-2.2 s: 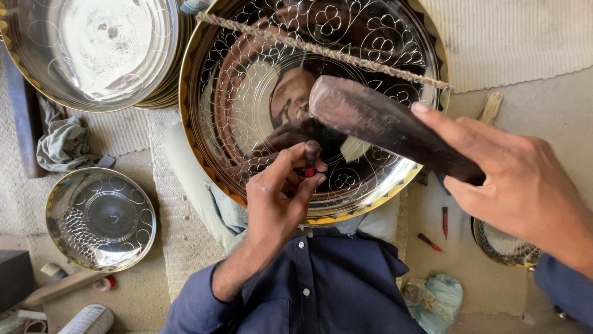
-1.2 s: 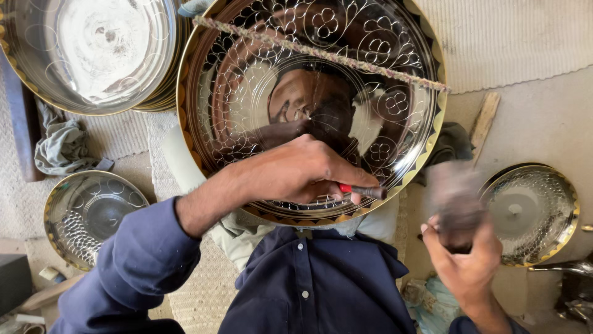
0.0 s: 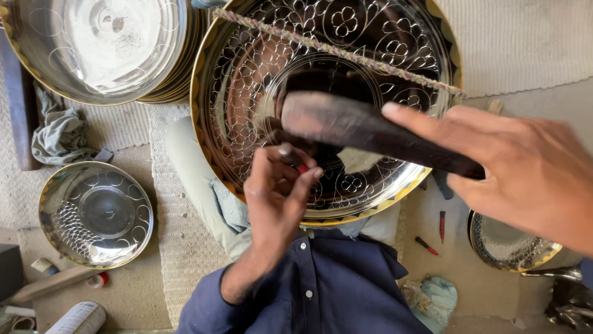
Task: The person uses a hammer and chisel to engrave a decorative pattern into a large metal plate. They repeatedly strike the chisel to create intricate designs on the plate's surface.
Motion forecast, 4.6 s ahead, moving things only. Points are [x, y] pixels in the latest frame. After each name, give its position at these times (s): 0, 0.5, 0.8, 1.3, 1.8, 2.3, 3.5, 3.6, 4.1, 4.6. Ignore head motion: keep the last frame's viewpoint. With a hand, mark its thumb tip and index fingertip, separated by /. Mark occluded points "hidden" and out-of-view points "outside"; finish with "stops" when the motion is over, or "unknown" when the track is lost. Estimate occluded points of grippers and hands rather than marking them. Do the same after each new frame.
dark wooden mallet: [380, 133] [470, 202] [508, 227] [411, 220] [430, 205] [410, 132] [408, 115] [410, 143] [467, 176] [422, 222]
small metal chisel with red band: [296, 161] [358, 171] [358, 174] [364, 196] [361, 181] [323, 150] [323, 159] [332, 162] [368, 173] [373, 198]
left hand: [316, 168]/[294, 153] [342, 179]/[375, 158] [342, 182]/[379, 162] [343, 194]/[389, 195] [341, 186]/[381, 173] [320, 164]/[324, 132] [333, 172]/[321, 142] [338, 174]/[333, 139] [353, 191]/[382, 161] [350, 202]/[393, 191]
right hand: [461, 179]/[408, 114] [418, 240]/[453, 210] [433, 234]/[481, 221] [404, 241]/[438, 225] [436, 230]/[483, 218] [454, 186]/[448, 124] [457, 171]/[428, 104] [467, 178]/[436, 114] [454, 220]/[483, 168] [424, 248]/[456, 221]

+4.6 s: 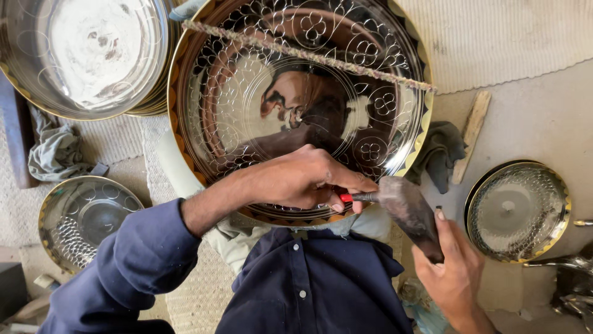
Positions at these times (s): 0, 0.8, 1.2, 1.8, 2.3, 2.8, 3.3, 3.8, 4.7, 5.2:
dark wooden mallet: [412, 217] [422, 208] [400, 163] [363, 137] [419, 132] [419, 179] [428, 207] [459, 219] [390, 127] [404, 151]
small metal chisel with red band: [358, 197] [355, 188] [325, 163] [297, 167] [327, 156] [344, 171] [363, 191] [358, 189] [300, 153] [333, 161]
left hand: [337, 202]/[377, 188] [331, 192]/[373, 179] [322, 172]/[332, 148] [309, 168]/[285, 155] [324, 171]/[331, 142] [331, 184]/[355, 156] [345, 195]/[386, 187] [342, 194]/[382, 186] [313, 162]/[298, 139] [330, 166]/[344, 151]
right hand: [416, 243]/[445, 215] [426, 233]/[454, 206] [440, 201]/[431, 149] [441, 148]/[375, 114] [452, 178]/[440, 109] [456, 210]/[475, 170] [421, 233]/[462, 205] [422, 229]/[452, 212] [453, 154]/[427, 104] [448, 180]/[439, 125]

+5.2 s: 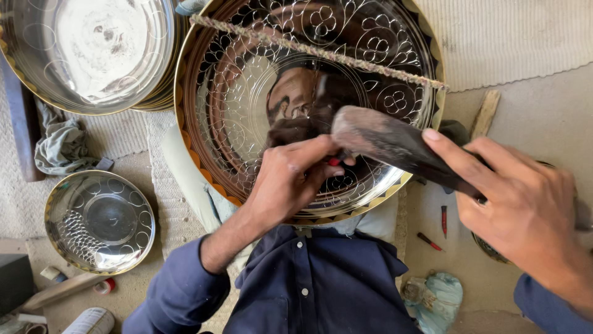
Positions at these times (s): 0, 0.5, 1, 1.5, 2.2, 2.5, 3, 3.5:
dark wooden mallet: [408, 150] [457, 191] [432, 198] [438, 172] [411, 148] [458, 200] [560, 219] [461, 168]
small metal chisel with red band: [336, 160] [363, 181] [352, 165] [347, 169] [305, 145] [342, 138] [354, 162] [360, 169]
left hand: [334, 165]/[348, 150] [345, 187]/[386, 176] [334, 172]/[369, 153] [325, 179]/[357, 155] [317, 157]/[311, 132] [342, 159]/[344, 119] [344, 179]/[366, 142] [347, 180]/[373, 148]
right hand: [453, 179]/[444, 124] [438, 218]/[489, 185] [431, 222]/[461, 191] [444, 204]/[463, 164] [428, 180]/[451, 131] [385, 203]/[426, 178] [466, 226]/[575, 212] [447, 216]/[473, 170]

